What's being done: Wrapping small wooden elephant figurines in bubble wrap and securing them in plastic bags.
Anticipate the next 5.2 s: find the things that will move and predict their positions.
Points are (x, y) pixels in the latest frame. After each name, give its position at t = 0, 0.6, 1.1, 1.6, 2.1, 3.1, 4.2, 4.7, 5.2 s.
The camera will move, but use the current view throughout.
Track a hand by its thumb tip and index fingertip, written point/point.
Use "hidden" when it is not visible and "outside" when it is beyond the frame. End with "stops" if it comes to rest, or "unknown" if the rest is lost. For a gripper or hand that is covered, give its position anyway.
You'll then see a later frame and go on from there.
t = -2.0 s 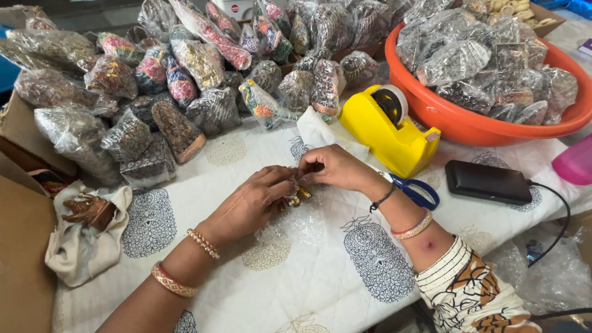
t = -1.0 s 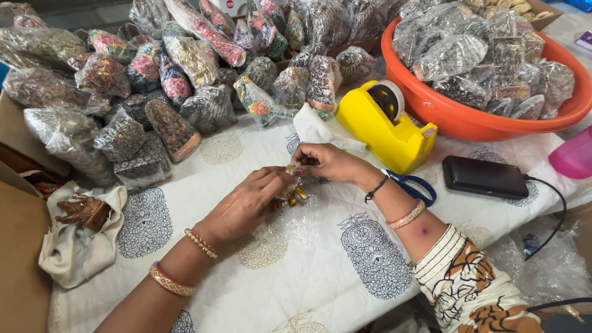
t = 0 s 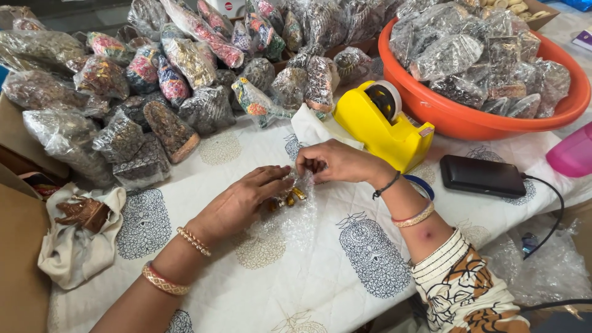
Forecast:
small painted figurine in bubble wrap: (290, 197) (289, 198) (290, 199) (291, 197) (290, 198) (290, 200) (281, 202) stops
right hand: (311, 185)/(303, 173) (299, 179)/(294, 167) (304, 182)/(297, 175) (298, 179)/(293, 159) (302, 180)/(290, 168) (301, 167)/(294, 154) (299, 194)/(297, 178) (302, 188)/(298, 177) (295, 213)/(295, 195)

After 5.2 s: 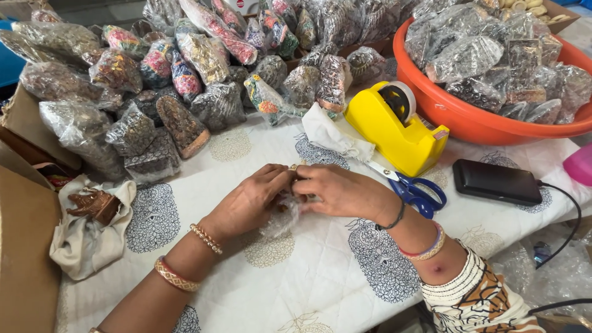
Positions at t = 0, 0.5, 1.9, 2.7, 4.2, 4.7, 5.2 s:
small painted figurine in bubble wrap: (285, 205) (292, 196) (297, 191) (300, 187) (298, 193) stops
left hand: (283, 200)/(291, 182) (284, 203)/(285, 195) (288, 189)/(293, 174) (296, 193)/(295, 184) (296, 193)/(296, 182) stops
right hand: (303, 214)/(303, 196) (304, 189)/(304, 174) (314, 188)/(310, 161) (308, 198)/(301, 169) (306, 173)/(305, 167) (304, 184)/(301, 164) (304, 180)/(301, 162)

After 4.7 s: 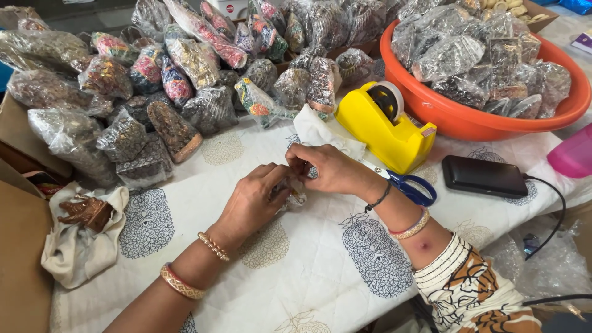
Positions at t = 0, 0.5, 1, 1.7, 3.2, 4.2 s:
left hand: (289, 193)/(290, 178) (289, 193)/(291, 180) (283, 204)/(300, 185) (284, 210)/(297, 191) (284, 209)/(295, 194) (280, 206)/(294, 194)

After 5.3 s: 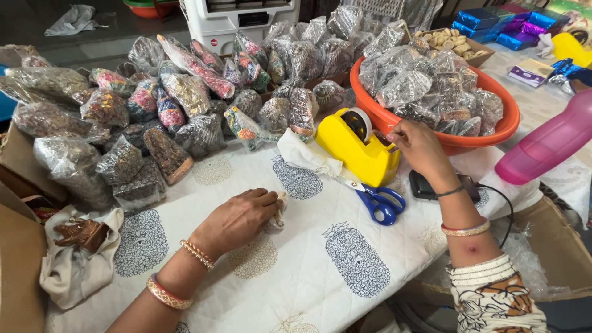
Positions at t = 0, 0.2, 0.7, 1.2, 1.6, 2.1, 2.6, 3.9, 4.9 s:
right hand: (389, 137)/(395, 136) (398, 139)/(399, 138) (402, 160)/(402, 157) (392, 168)/(393, 168) (365, 185)/(364, 183) (284, 198)/(286, 198) (285, 200)/(286, 194) (283, 201)/(279, 194) (284, 207)/(281, 198)

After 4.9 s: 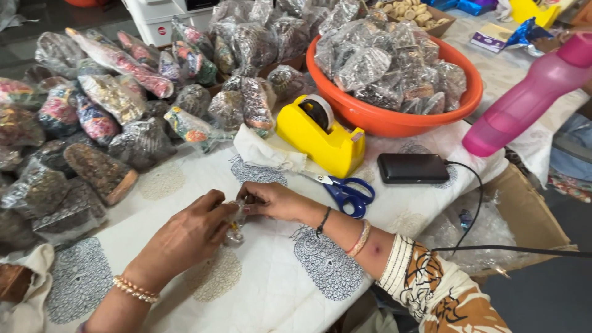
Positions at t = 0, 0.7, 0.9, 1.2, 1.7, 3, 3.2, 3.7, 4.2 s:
small painted figurine in bubble wrap: (234, 225) (227, 218) (219, 224) (215, 229) (211, 231) (236, 212) stops
left hand: (227, 229)/(238, 206) (227, 221)/(228, 204) (225, 220)/(221, 203) (226, 215)/(219, 203) (206, 203)/(214, 193) (229, 236)/(228, 207) (228, 227)/(231, 204) (240, 233)/(233, 209) (235, 230)/(236, 198)
right hand: (243, 213)/(240, 202) (244, 197)/(239, 185) (238, 209)/(241, 204) (232, 227)/(235, 210) (242, 227)/(229, 219) (245, 226)/(239, 200) (244, 231)/(242, 202) (244, 221)/(244, 210) (240, 218)/(242, 195)

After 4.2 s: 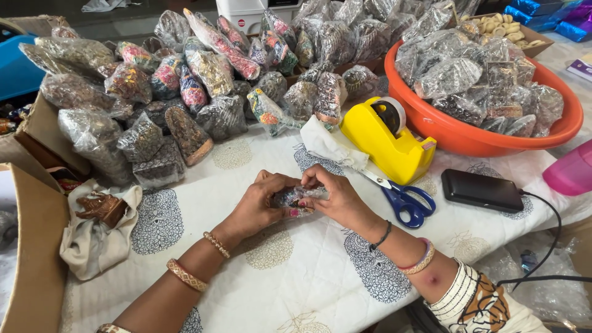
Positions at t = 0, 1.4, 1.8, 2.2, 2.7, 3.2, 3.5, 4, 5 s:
left hand: (292, 214)/(299, 185) (296, 216)/(300, 193) (293, 217)/(298, 187) (284, 226)/(301, 187) (288, 212)/(297, 189) (289, 214)/(298, 189) (286, 213)/(297, 190) (291, 212)/(297, 194) (291, 207)/(296, 188)
right hand: (299, 205)/(305, 184) (303, 205)/(303, 193) (300, 223)/(296, 204) (298, 214)/(297, 204) (302, 209)/(294, 200) (297, 211)/(300, 201) (297, 214)/(295, 205) (295, 209)/(302, 184) (335, 164)/(342, 158)

